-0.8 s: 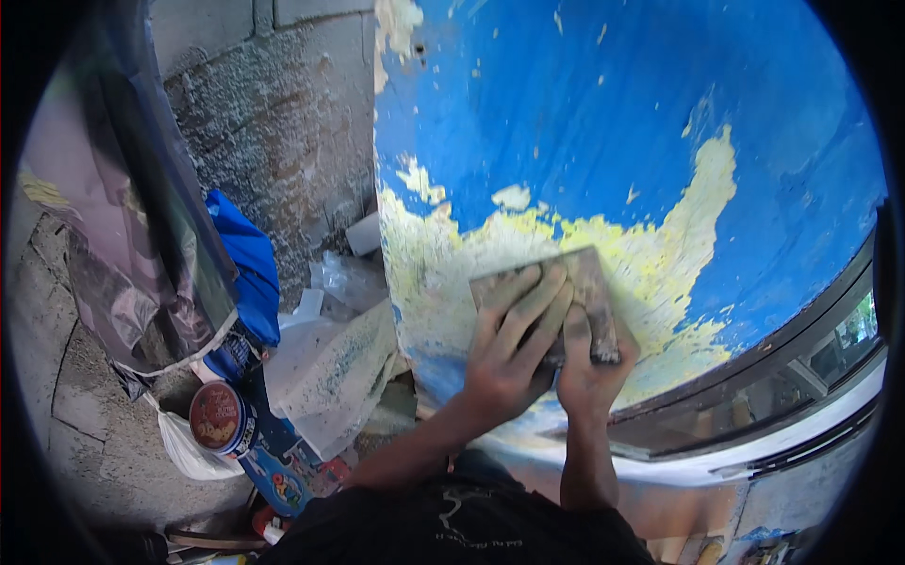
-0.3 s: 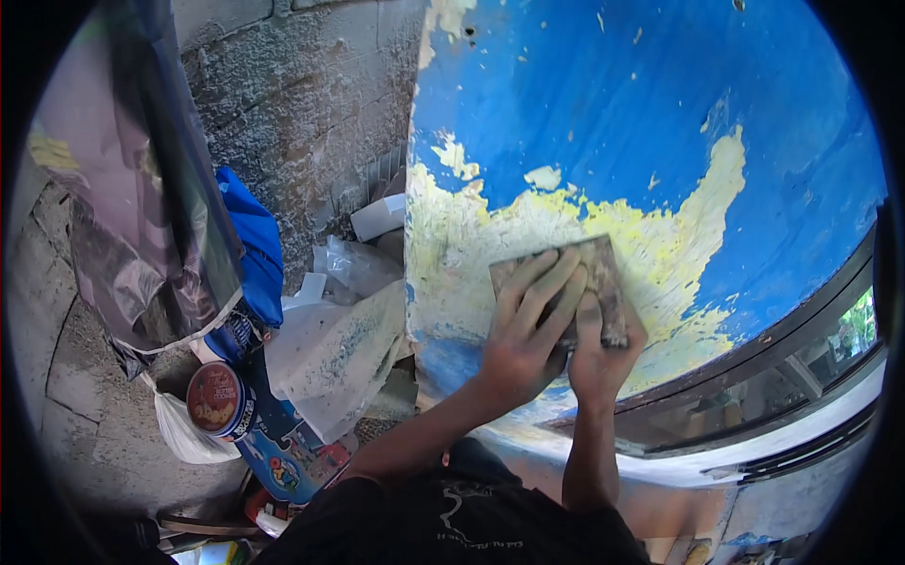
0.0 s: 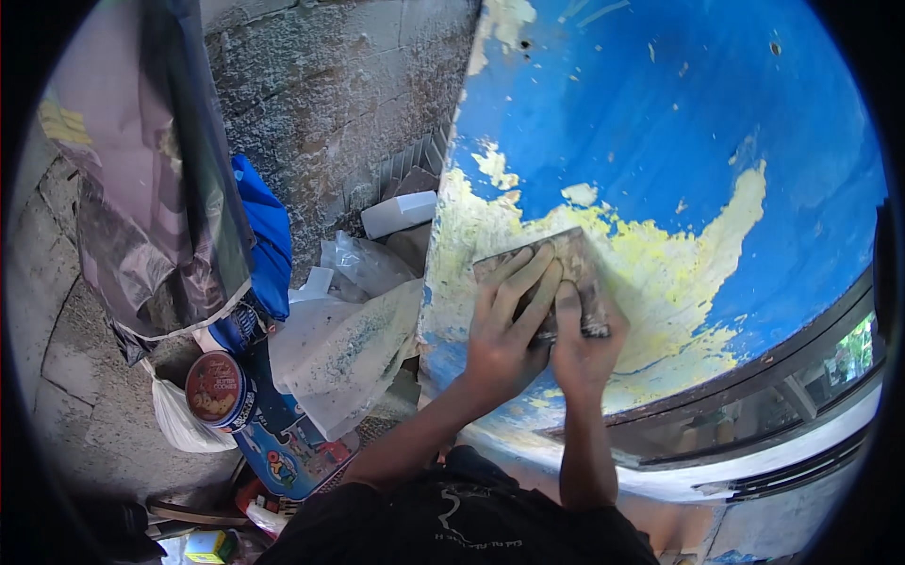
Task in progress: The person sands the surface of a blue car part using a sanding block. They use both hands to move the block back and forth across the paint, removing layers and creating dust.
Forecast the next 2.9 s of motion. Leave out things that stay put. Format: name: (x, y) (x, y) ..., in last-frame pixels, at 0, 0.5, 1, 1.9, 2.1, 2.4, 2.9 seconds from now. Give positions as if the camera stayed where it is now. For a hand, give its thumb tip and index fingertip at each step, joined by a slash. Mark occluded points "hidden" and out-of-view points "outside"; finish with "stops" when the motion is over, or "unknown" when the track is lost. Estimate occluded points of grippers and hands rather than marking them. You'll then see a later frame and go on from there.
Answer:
worn rectangular sanding block: (543, 288) (524, 292) (511, 303) (494, 268) (493, 252) (490, 275) (488, 262)
left hand: (548, 290)/(543, 249) (529, 310)/(535, 263) (522, 320)/(528, 267) (510, 304)/(505, 249) (507, 296)/(504, 237) (503, 298)/(500, 242) (497, 280)/(497, 222)
right hand: (555, 265)/(559, 236) (542, 278)/(540, 269) (537, 284)/(535, 276) (525, 265)/(527, 250) (522, 255)/(526, 240) (519, 264)/(526, 250) (513, 253)/(536, 230)

